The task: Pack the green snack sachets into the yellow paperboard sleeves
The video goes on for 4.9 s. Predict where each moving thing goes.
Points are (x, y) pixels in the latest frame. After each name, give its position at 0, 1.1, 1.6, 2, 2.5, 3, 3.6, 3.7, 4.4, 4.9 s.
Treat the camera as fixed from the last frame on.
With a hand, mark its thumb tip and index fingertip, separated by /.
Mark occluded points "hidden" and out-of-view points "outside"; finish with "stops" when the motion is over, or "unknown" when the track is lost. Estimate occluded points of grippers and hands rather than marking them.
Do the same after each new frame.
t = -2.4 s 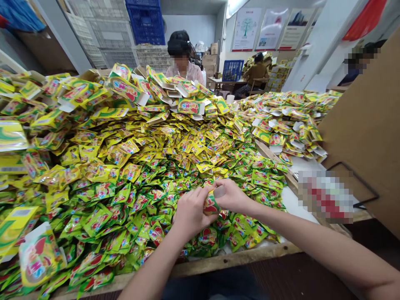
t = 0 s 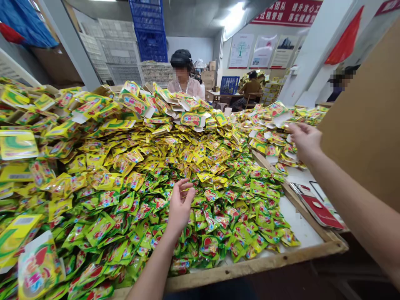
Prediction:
yellow paperboard sleeve: (191, 120) (191, 120) (191, 120) (193, 118) (201, 124) (203, 188) (199, 196) (199, 200) (201, 202) (206, 210)
bunch of green and yellow snack sachets: hidden (227, 191) (219, 186) (229, 175) (228, 176) (246, 173) (215, 183) (215, 184) (212, 188) hidden
left hand: (194, 187)/(189, 181) (231, 182)/(224, 185) (214, 179)/(210, 183) (202, 136)/(202, 129) (199, 132)/(198, 119) (211, 196)/(201, 179) (195, 201)/(195, 184) (196, 203)/(198, 186) (206, 206)/(203, 190) (203, 215)/(209, 197)
right hand: (277, 127)/(268, 133) (241, 190)/(243, 179) (225, 188)/(220, 185) (226, 178)/(226, 178) (227, 177)/(227, 178) (242, 177)/(244, 173) (210, 189)/(208, 189) (211, 191)/(211, 192) (212, 194)/(213, 189) (206, 211)/(207, 206)

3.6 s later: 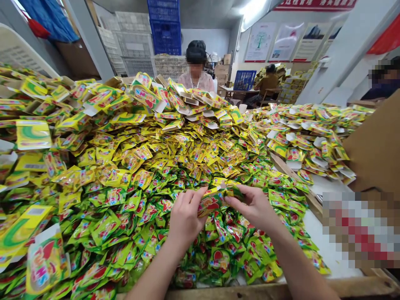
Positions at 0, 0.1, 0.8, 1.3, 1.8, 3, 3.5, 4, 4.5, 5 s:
yellow paperboard sleeve: (209, 203) (210, 206) (213, 210) (218, 219) (219, 210) (315, 109) hidden hidden hidden hidden
bunch of green and yellow snack sachets: hidden hidden hidden hidden hidden hidden hidden hidden (219, 211) (233, 206)
left hand: (206, 208)/(206, 189) (206, 211)/(209, 191) (218, 216)/(215, 197) (214, 225)/(221, 205) (218, 211)/(213, 197) (207, 200)/(200, 183) (208, 198)/(203, 187) (216, 204)/(206, 196) (226, 221)/(219, 210) (227, 192)/(230, 184)
right hand: (225, 199)/(221, 197) (225, 200)/(224, 201) (227, 205)/(227, 197) (217, 221)/(219, 216) (214, 219)/(223, 211) (297, 133)/(290, 139) (243, 166)/(240, 166) (223, 214)/(219, 197) (223, 214)/(223, 216) (270, 179)/(266, 180)

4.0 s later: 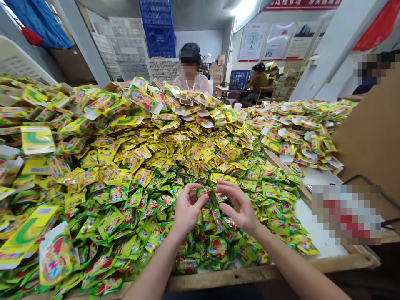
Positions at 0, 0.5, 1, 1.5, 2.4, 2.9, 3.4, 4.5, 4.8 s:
yellow paperboard sleeve: (143, 100) (143, 100) (143, 100) (143, 100) (148, 111) (213, 181) (219, 188) (216, 203) (217, 204)
bunch of green and yellow snack sachets: hidden (215, 201) (227, 196) (240, 190) (243, 183) (233, 197) (235, 200) (231, 189) (227, 184)
left hand: (212, 194)/(202, 189) (222, 209)/(215, 201) (223, 186)/(226, 178) (235, 174)/(234, 181) (172, 118)/(172, 118) (218, 170)/(217, 169) (231, 198)/(219, 180) (221, 202)/(215, 189) (223, 205)/(217, 189)
right hand: (219, 203)/(214, 188) (218, 203)/(219, 206) (260, 170)/(258, 172) (240, 185)/(239, 182) (243, 182)/(241, 183) (228, 206)/(224, 196) (220, 207)/(211, 204) (230, 198)/(224, 193) (228, 191)/(232, 186)

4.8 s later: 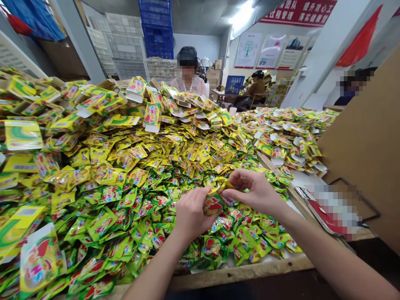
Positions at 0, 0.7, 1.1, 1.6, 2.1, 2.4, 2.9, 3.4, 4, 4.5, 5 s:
yellow paperboard sleeve: (212, 204) (213, 208) (212, 208) (212, 197) (218, 203) (221, 207) (240, 200) hidden hidden hidden hidden
bunch of green and yellow snack sachets: (222, 185) (225, 195) hidden hidden hidden hidden hidden hidden hidden hidden hidden
bunch of green and yellow snack sachets: hidden hidden hidden hidden hidden hidden hidden hidden (238, 176) (229, 188) (232, 187)
left hand: (218, 205)/(212, 190) (221, 217)/(218, 195) (218, 217)/(217, 196) (222, 212)/(207, 177) (218, 202)/(214, 191) (212, 196)/(213, 195) (222, 203)/(216, 186) (214, 184)/(212, 179) (216, 183)/(213, 179) (223, 176)/(222, 176) (219, 179)/(224, 180)
right hand: (223, 192)/(227, 186) (222, 209)/(224, 205) (224, 214)/(224, 209) (219, 204)/(226, 203) (226, 210)/(229, 201) (225, 217)/(234, 208) (243, 191)/(243, 192) (218, 181)/(218, 180) (236, 167)/(234, 172) (224, 191)/(225, 188) (232, 192)/(227, 193)

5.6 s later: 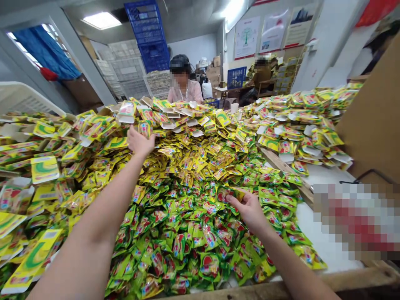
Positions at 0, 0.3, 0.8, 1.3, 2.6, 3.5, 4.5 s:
yellow paperboard sleeve: (144, 129) (146, 126) (213, 193) (204, 206) (208, 214) (210, 219) (208, 214)
bunch of green and yellow snack sachets: (230, 195) (224, 198) (225, 206) (220, 198) (213, 202) (211, 202) hidden
left hand: (154, 137)/(135, 127) (160, 137)/(134, 122) (199, 203)/(196, 177) (206, 217)/(198, 201) (207, 221)/(204, 204) (207, 229)/(208, 212) (201, 210)/(200, 199)
right hand: (224, 196)/(227, 194) (222, 202)/(219, 197) (219, 209)/(221, 208) (215, 201)/(215, 195) (211, 212)/(216, 212) (212, 222)/(216, 216) (208, 230)/(222, 215)

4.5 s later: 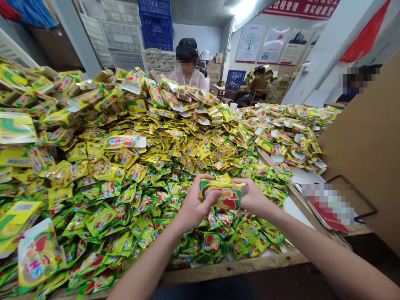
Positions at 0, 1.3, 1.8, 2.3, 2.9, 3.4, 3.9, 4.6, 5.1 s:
yellow paperboard sleeve: (124, 142) (124, 142) (124, 142) (124, 142) (124, 142) (124, 142) (124, 142) (177, 151) (217, 202)
bunch of green and yellow snack sachets: hidden hidden hidden hidden (222, 170) (215, 184) (210, 189) (230, 176) (244, 196)
left hand: (218, 189)/(213, 181) (208, 181)/(198, 167) (228, 170)/(227, 164) (222, 178)/(219, 174) (229, 166)/(227, 172) (220, 183)/(209, 184) (205, 188)/(198, 192) (179, 164)/(170, 141) (221, 204)/(215, 190)
right hand: (223, 207)/(234, 197) (242, 154)/(243, 155) (240, 163)/(241, 159) (238, 161)/(240, 158) (250, 167)/(246, 168) (225, 187)/(217, 185) (212, 193)/(212, 194) (231, 179)/(231, 178) (244, 201)/(237, 198)

